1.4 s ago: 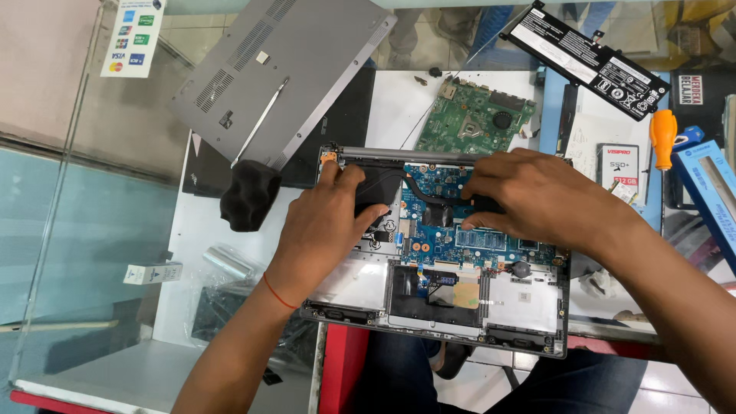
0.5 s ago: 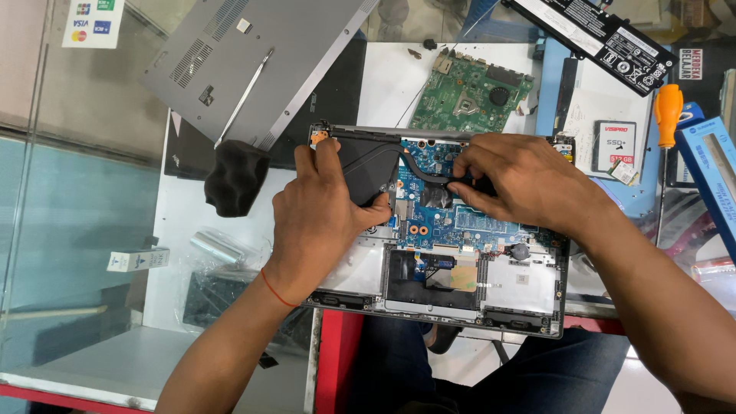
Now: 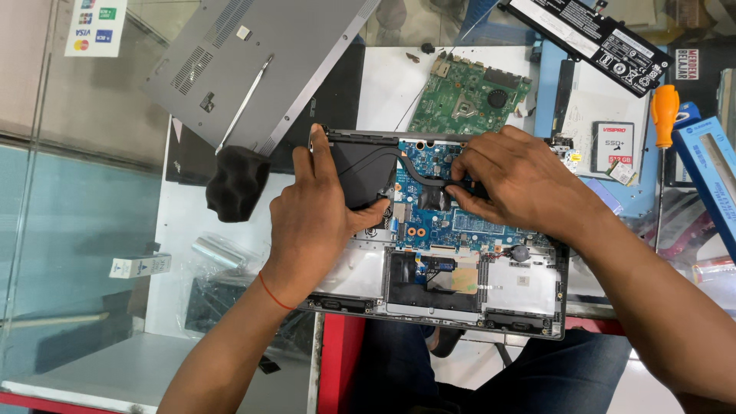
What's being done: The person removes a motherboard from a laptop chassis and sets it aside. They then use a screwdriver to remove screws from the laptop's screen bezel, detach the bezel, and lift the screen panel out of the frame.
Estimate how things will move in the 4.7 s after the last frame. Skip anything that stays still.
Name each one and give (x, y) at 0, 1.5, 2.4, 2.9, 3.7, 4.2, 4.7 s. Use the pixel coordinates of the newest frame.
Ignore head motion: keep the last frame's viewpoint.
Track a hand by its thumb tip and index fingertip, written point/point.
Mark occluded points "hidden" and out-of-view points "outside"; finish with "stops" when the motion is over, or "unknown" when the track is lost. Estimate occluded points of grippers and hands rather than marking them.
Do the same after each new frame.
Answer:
blue motherboard with black fan: (437, 198) (483, 164) (472, 115) (468, 75) (469, 84) (467, 80) (480, 76)
left hand: (391, 201)/(313, 128) (367, 167)/(328, 127) (385, 187)/(386, 174) (386, 188)/(381, 179) (386, 188)/(381, 178) (387, 195)/(385, 183) (298, 161)/(301, 177)
right hand: (448, 187)/(461, 173) (465, 236)/(473, 135) (466, 193)/(462, 84) (463, 132)/(448, 45) (451, 132)/(444, 50) (450, 110)/(453, 48) (553, 217)/(579, 198)

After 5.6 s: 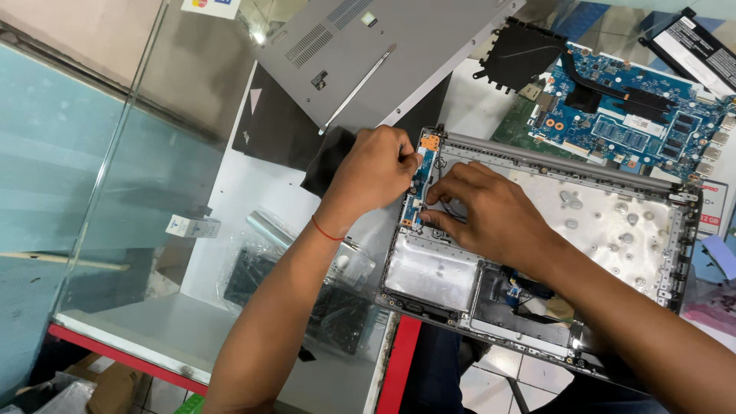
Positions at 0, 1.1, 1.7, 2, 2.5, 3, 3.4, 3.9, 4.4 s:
left hand: (415, 156)/(408, 168) (412, 156)/(408, 168) (412, 155)/(410, 166) (415, 156)/(406, 168) (407, 209)/(401, 222) (412, 219)/(400, 228) (415, 225)/(407, 224) (416, 221)/(408, 221) (404, 210)/(393, 208)

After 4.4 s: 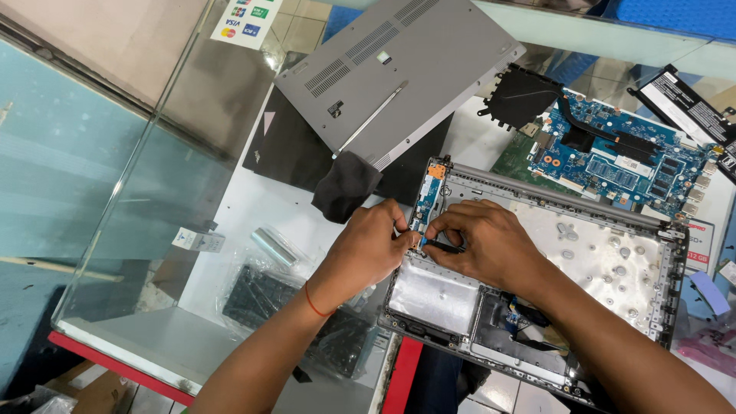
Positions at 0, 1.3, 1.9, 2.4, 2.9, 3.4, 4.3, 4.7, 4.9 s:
left hand: (411, 235)/(401, 232) (412, 234)/(406, 237) (415, 258)/(419, 219) (415, 253)/(427, 206) (415, 253)/(428, 205) (418, 257)/(428, 205) (413, 256)/(429, 206) (417, 254)/(427, 192) (416, 256)/(427, 192)
right hand: (429, 249)/(437, 239) (432, 252)/(440, 240) (453, 205)/(440, 207) (459, 188)/(437, 198) (434, 211)/(433, 216) stops

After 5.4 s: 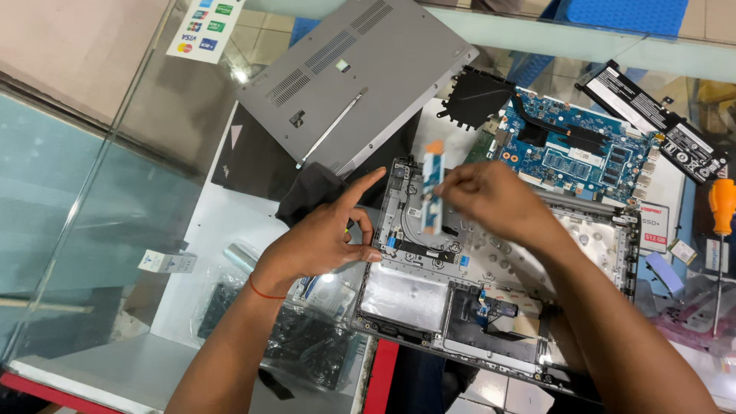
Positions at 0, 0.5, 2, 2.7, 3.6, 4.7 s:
narrow blue circuit board with orange tip: (432, 187) (542, 144) stops
left hand: (379, 265)/(384, 180) (381, 262)/(391, 185) (385, 216)/(379, 212) (383, 217)/(378, 207) (384, 225)/(380, 207) (381, 230)/(380, 213)
right hand: (445, 191)/(437, 193) (550, 149)/(553, 163) (405, 211)/(404, 204) (419, 183)/(418, 175) (426, 149)/(429, 152) (427, 133)/(424, 133)

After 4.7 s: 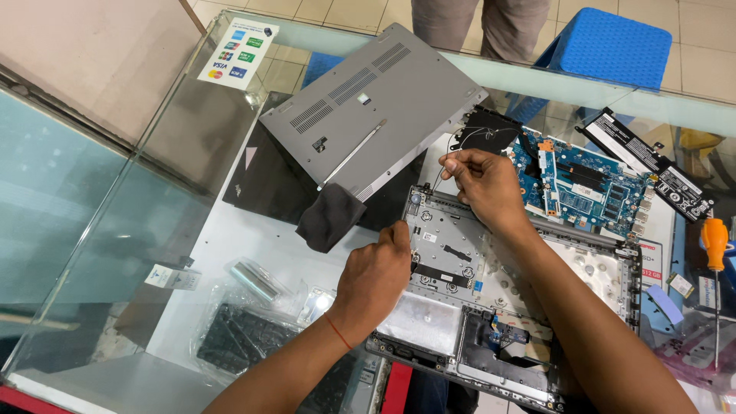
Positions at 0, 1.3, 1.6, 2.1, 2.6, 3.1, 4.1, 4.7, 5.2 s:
gray laptop chassis: (508, 299) (513, 299) (515, 301) (523, 310) (564, 291) (575, 271) (558, 298) (553, 304) (559, 304)
small green and black screwdriver: hidden hidden hidden (378, 234) (378, 229) (372, 223) (357, 211) (370, 225) (381, 234)
left hand: (398, 250)/(397, 234) (400, 240)/(400, 217) (403, 236)/(400, 218) (403, 227)/(404, 214) (402, 210)/(417, 202) (409, 223)/(425, 193) (402, 202)/(408, 174) (416, 218)/(419, 178) (429, 226)/(433, 197)
right hand: (446, 160)/(442, 161) (646, 355)/(638, 358) (640, 351)/(635, 357) (668, 367)/(655, 365) outside/(733, 322) outside outside (668, 378)/(684, 336) (668, 371)/(678, 331)

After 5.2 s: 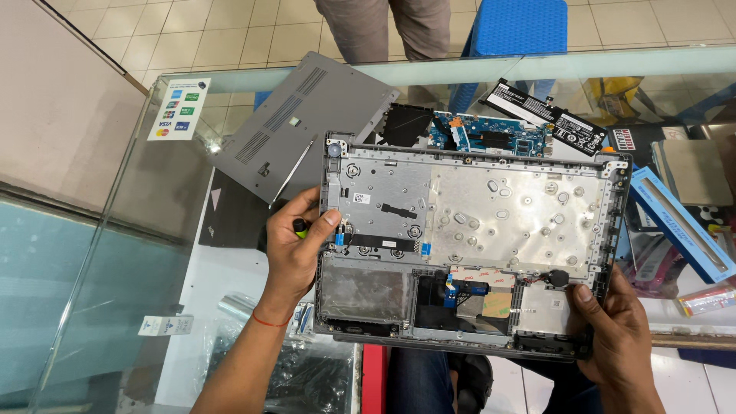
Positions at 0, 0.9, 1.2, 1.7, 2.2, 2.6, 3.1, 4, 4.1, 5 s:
gray laptop chassis: (466, 251) (467, 269) (461, 272) (467, 277) (460, 276) (455, 276) (450, 273) (346, 159) (304, 137) (291, 125)
laptop screen panel with black bezel: (378, 348) (378, 348) (378, 348) (378, 348) (378, 348) (378, 348) (378, 348) (458, 273) stops
small green and black screwdriver: (300, 229) hidden hidden hidden hidden (326, 283) (321, 284) hidden hidden (229, 215)
left hand: (336, 212)/(339, 189) (346, 213)/(355, 214) (342, 218)/(355, 206) (357, 218)/(364, 225) (369, 219)/(369, 229) (371, 222)/(374, 226) (366, 219)/(365, 227) (242, 176)/(245, 179) (219, 168)/(223, 169) (230, 161)/(231, 171)
right hand: (578, 285)/(583, 251) (574, 303)/(599, 330) (568, 307)/(571, 319) (564, 311)/(560, 301) (554, 286)/(552, 302) (552, 288)/(552, 304) (554, 294)/(552, 306) (586, 281)/(564, 282) (572, 283)/(561, 280) (535, 196)/(522, 188)

